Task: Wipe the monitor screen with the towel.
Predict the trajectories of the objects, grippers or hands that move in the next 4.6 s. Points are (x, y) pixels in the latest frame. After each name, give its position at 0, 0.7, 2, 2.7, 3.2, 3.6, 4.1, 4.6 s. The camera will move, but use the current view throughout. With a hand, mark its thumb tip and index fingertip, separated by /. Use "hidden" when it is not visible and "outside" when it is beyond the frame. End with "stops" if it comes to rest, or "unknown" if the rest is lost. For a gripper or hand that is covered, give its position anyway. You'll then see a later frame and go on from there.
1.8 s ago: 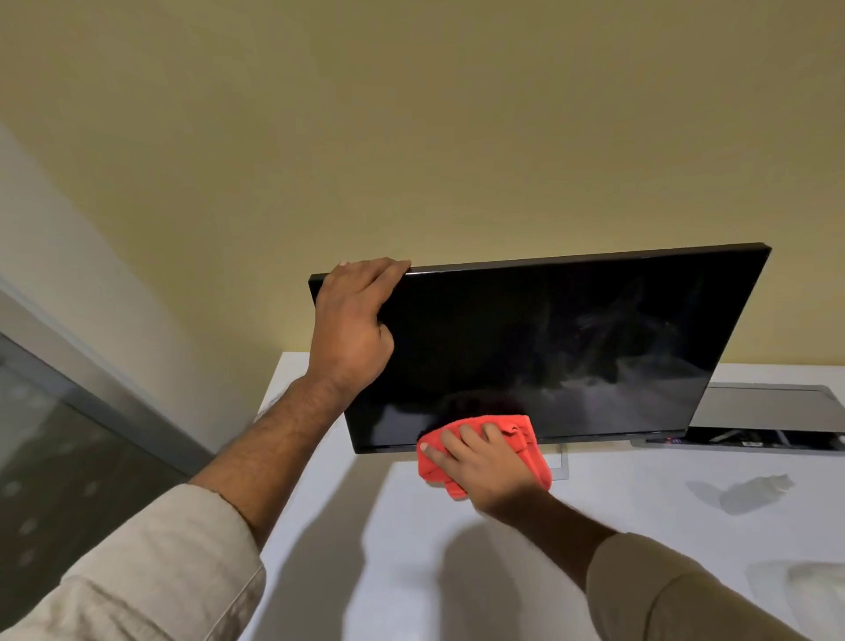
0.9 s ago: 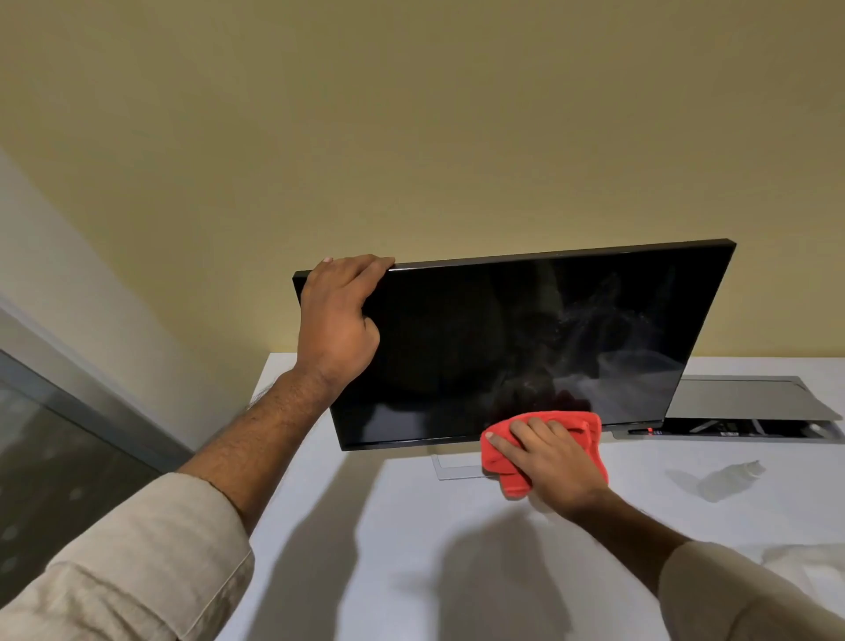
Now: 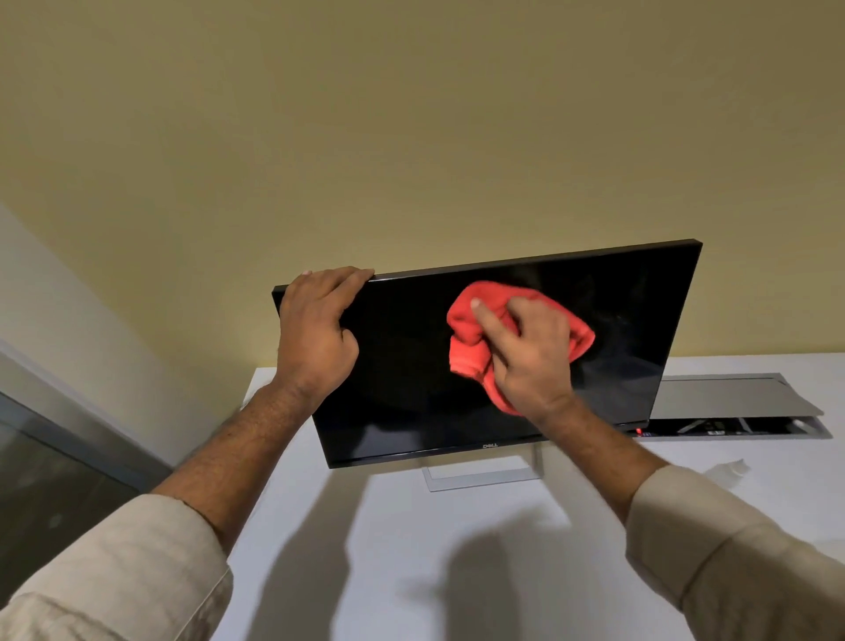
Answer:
red towel: (515, 337) (463, 331) (619, 306) (621, 316) (658, 327) (596, 368) (614, 324) (565, 429)
left hand: (336, 334)/(364, 275) (336, 340)/(365, 274) (368, 327)/(400, 266) (494, 315)/(539, 253) (485, 309)/(540, 248) stops
right hand: (492, 334)/(480, 295) (428, 320)/(431, 276) (615, 268)/(633, 238) (617, 287)/(643, 253) (678, 298)/(692, 260) (590, 357)/(581, 333) (624, 302)/(623, 265) (542, 469)/(524, 408)

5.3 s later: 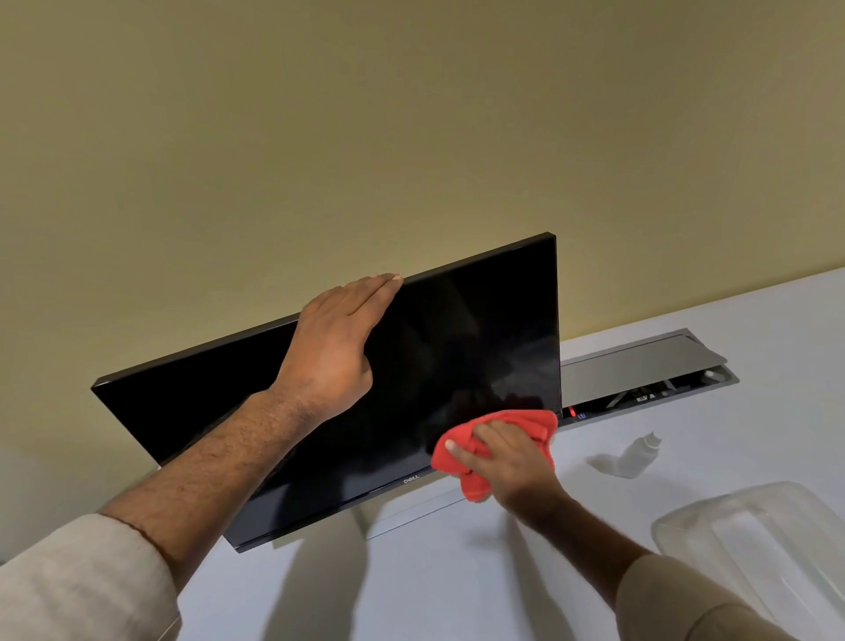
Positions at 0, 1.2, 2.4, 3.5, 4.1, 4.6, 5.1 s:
red towel: (495, 449) (544, 416) (531, 452) (529, 508) (505, 508) (520, 485) (405, 551)
right hand: (476, 486)/(452, 438) (556, 383)/(562, 353) (523, 421)/(530, 414) (500, 462)/(494, 436) (478, 465)/(472, 456) (515, 447)/(515, 433) (383, 510)/(376, 515)

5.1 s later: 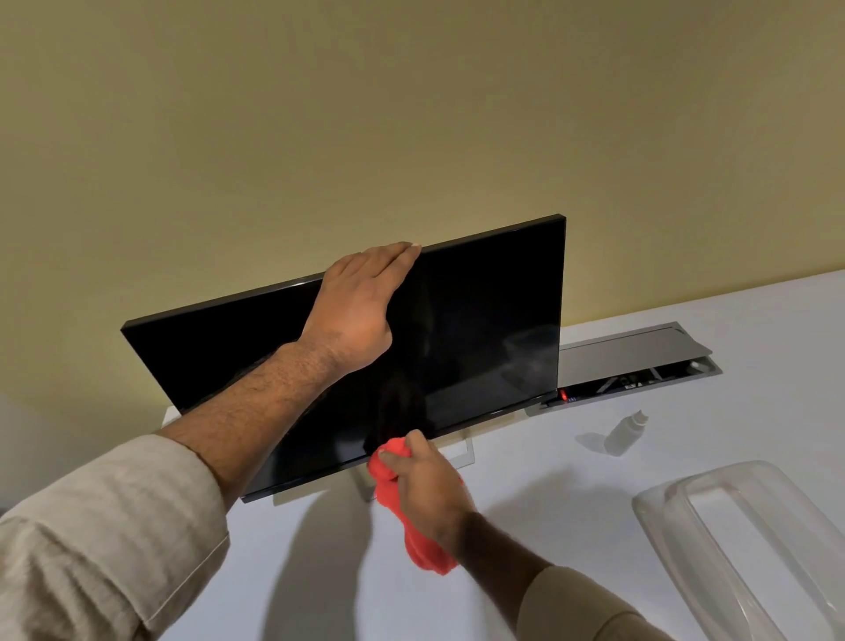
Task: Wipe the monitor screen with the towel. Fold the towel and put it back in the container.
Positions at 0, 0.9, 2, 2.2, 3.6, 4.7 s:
red towel: (407, 505) (439, 503) (234, 589) (254, 590) (466, 566) (525, 616)
left hand: (369, 319)/(413, 246) (176, 398)/(182, 308) (163, 394)/(176, 296) (137, 416)/(145, 326) (391, 540)/(400, 524) (445, 611)/(443, 602)
right hand: (387, 467)/(380, 471) (413, 464)/(406, 455) (244, 532)/(211, 553) (294, 537)/(264, 514) (527, 511)/(524, 484) (548, 569)/(541, 492)

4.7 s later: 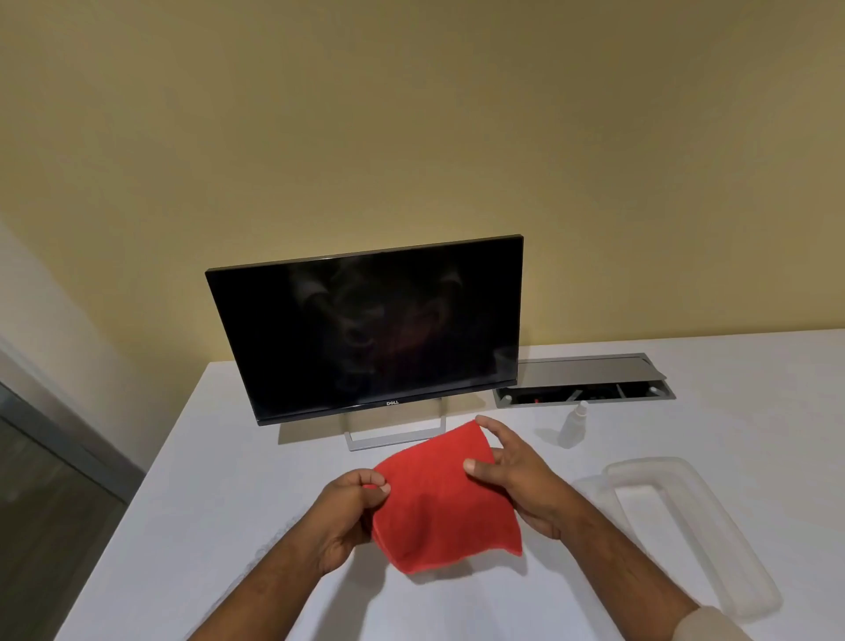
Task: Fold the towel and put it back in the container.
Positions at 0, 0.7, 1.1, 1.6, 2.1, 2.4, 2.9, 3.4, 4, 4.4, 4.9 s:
red towel: (442, 502) (464, 531) (462, 532) (477, 536) (544, 523) (567, 506) (694, 511) (678, 523) (658, 537) (665, 537) (665, 537)
small translucent spray bottle: (573, 426) (573, 426) (573, 426) (573, 426) (573, 426) (573, 426) (573, 426) (573, 426) (573, 426) (573, 426) (590, 429)
left hand: (388, 497)/(387, 487) (432, 572)/(421, 524) (429, 544)/(404, 516) (446, 565)/(421, 527) (529, 494)/(526, 481) (546, 465)/(542, 456) (541, 503)/(528, 496) (502, 527)/(467, 485) (498, 541)/(465, 500) stops
right hand: (461, 465)/(469, 421) (463, 503)/(473, 450) (498, 543)/(480, 483) (520, 511)/(514, 503) (550, 436)/(540, 404) (580, 473)/(546, 449) (682, 494)/(680, 453) (674, 512)/(663, 480) (654, 565)/(640, 504) (601, 435)/(603, 410) (602, 409)/(606, 405)

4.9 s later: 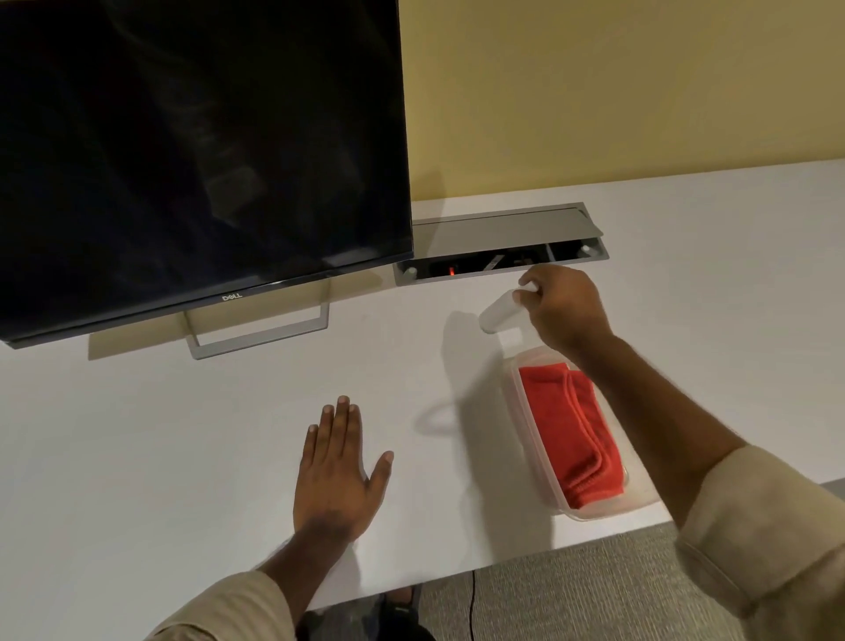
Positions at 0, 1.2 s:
small translucent spray bottle: (504, 309) (592, 355)
right hand: (519, 287)/(525, 281) (601, 338)/(610, 326)

